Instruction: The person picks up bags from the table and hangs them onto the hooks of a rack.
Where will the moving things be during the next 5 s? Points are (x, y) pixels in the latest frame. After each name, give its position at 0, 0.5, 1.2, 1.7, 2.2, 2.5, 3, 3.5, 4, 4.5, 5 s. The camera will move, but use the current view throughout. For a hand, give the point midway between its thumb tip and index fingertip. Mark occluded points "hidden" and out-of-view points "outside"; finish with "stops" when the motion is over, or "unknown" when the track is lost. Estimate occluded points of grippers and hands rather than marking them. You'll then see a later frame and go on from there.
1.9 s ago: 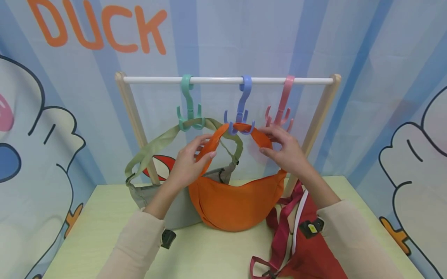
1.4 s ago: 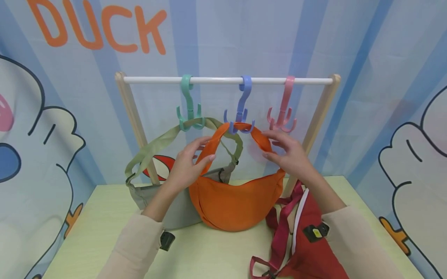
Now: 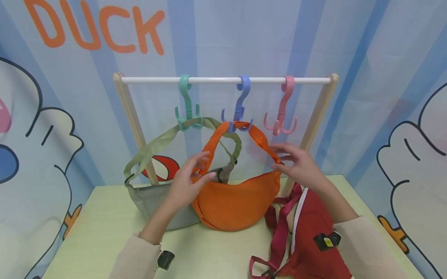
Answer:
left hand: (213, 163) (218, 173) (226, 186) (235, 198) (247, 210) (254, 218) (263, 226) (273, 228) (271, 232) stops
right hand: (266, 155) (272, 163) (282, 179) (285, 186) (287, 192) (290, 196) (290, 199) (290, 200) (288, 200) stops

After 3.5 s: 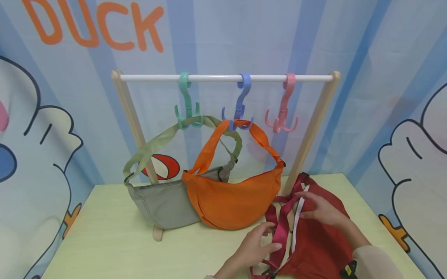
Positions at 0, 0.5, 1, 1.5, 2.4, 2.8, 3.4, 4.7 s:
left hand: (273, 227) (272, 231) (273, 232) (275, 233) (273, 233) (274, 233) (275, 234) (275, 238)

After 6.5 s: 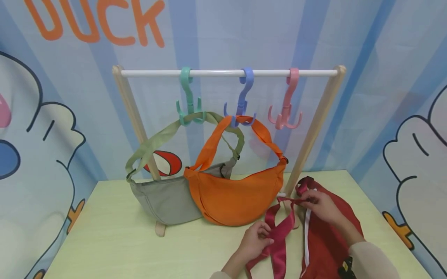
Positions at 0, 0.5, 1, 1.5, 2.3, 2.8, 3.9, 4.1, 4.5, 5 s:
red shoulder bag with white zipper: (324, 237) (324, 240) (322, 244) (317, 247) (309, 250) (305, 252) (300, 255) (299, 255) stops
left hand: (268, 228) (263, 222) (258, 216) (253, 212) (245, 206) (242, 203) (239, 197) (238, 195) (239, 193) (242, 193)
right hand: (294, 197) (298, 196) (300, 196) (303, 195) (306, 197) (307, 196) (308, 189) stops

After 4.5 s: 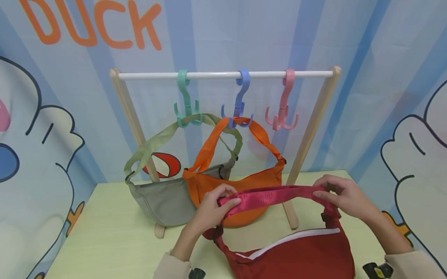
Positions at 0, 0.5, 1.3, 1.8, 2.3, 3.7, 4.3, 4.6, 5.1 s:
red shoulder bag with white zipper: (295, 257) (294, 256) (291, 258) (290, 257) (290, 255) (287, 252) (285, 247) (285, 245) (284, 242)
left hand: (237, 194) (240, 194) (237, 189) (241, 190) (240, 184) (239, 177) (240, 170) (241, 168) (242, 165)
right hand: (306, 188) (308, 188) (304, 184) (305, 183) (305, 180) (307, 169) (308, 160) (310, 158) (310, 155)

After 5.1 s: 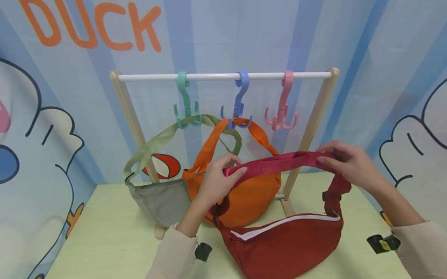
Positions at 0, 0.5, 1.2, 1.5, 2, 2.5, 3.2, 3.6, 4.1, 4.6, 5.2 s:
red shoulder bag with white zipper: (284, 243) (283, 240) (282, 234) (282, 231) (281, 227) (279, 223) (275, 216) (275, 212) (276, 210) (278, 208) (279, 205)
left hand: (242, 166) (243, 161) (243, 154) (243, 153) (244, 152) (245, 151) (245, 151) (245, 146) (246, 142) (245, 137) (246, 132)
right hand: (309, 156) (311, 152) (313, 144) (313, 142) (313, 139) (314, 138) (314, 136) (314, 131) (315, 125) (315, 121) (317, 115)

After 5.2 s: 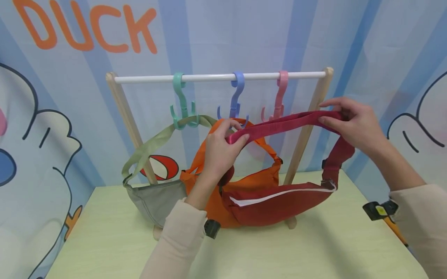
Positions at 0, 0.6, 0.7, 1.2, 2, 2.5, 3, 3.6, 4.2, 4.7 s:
red shoulder bag with white zipper: (276, 204) (275, 200) (275, 200) (273, 197) (270, 195) (269, 195) (268, 197) (268, 199) (268, 201) (269, 204)
left hand: (242, 132) (242, 125) (242, 124) (240, 118) (237, 113) (236, 114) (235, 115) (236, 119) (235, 124) (236, 127)
right hand: (313, 114) (312, 108) (311, 107) (309, 104) (306, 101) (304, 101) (303, 103) (303, 106) (302, 111) (302, 116)

